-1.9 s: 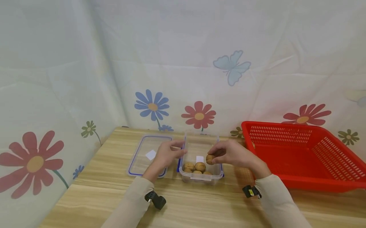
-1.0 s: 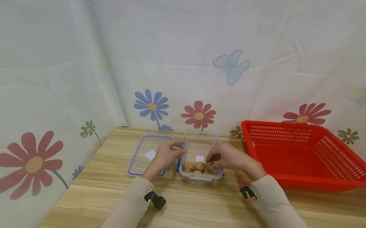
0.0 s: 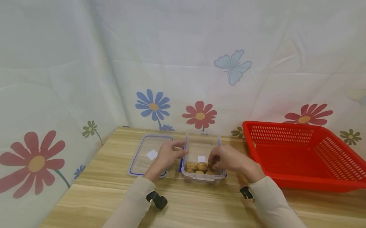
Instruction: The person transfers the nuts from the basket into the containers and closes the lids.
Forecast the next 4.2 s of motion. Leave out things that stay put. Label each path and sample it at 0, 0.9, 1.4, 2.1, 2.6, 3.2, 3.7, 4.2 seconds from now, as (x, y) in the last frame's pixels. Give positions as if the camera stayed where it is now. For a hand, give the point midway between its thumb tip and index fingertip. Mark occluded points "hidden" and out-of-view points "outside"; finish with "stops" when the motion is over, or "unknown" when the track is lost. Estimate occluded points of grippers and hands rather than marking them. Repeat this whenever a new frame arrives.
right hand: (207, 164) (215, 147) (231, 130) (248, 123) (251, 129) (250, 137) (247, 142) (248, 146)

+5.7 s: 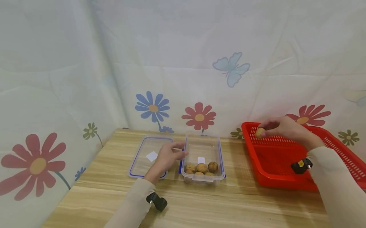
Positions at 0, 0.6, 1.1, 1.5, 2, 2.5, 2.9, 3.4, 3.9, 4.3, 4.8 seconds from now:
light brown walnut: (260, 132) (252, 127) (234, 130) (221, 135) (207, 143) (199, 151) (195, 154) (193, 157) stops
left hand: (183, 147) (183, 147) (183, 147) (183, 147) (183, 147) (183, 146) (183, 146) (183, 147) (183, 146) (183, 147) (171, 141)
right hand: (253, 132) (245, 126) (230, 128) (216, 134) (203, 141) (194, 148) (191, 151) (188, 155) (188, 156) (188, 154) (185, 141)

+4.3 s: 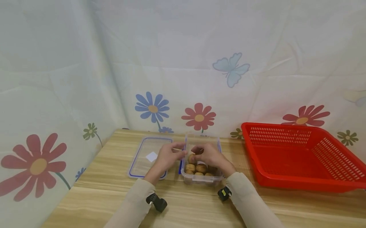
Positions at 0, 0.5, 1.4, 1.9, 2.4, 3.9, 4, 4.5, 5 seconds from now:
clear plastic lid with blue rim: (150, 157) (150, 157) (150, 157) (150, 157) (148, 157) (159, 146) (163, 145) (181, 144) (195, 146)
left hand: (183, 147) (171, 141) (140, 136) (138, 143) (130, 149) (140, 138) (144, 137) (160, 136) (172, 137)
right hand: (188, 154) (185, 141) (162, 140) (162, 148) (162, 155) (176, 142) (180, 142) (198, 140) (211, 140)

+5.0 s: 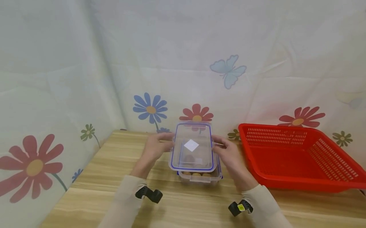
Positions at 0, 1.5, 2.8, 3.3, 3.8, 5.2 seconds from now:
clear plastic lid with blue rim: (192, 146) (199, 133) (200, 136) (200, 140) (200, 144) (200, 151)
left hand: (170, 138) (175, 133) (177, 131) (178, 132) (179, 136) (181, 143)
right hand: (208, 140) (215, 136) (217, 131) (217, 133) (216, 136) (213, 144)

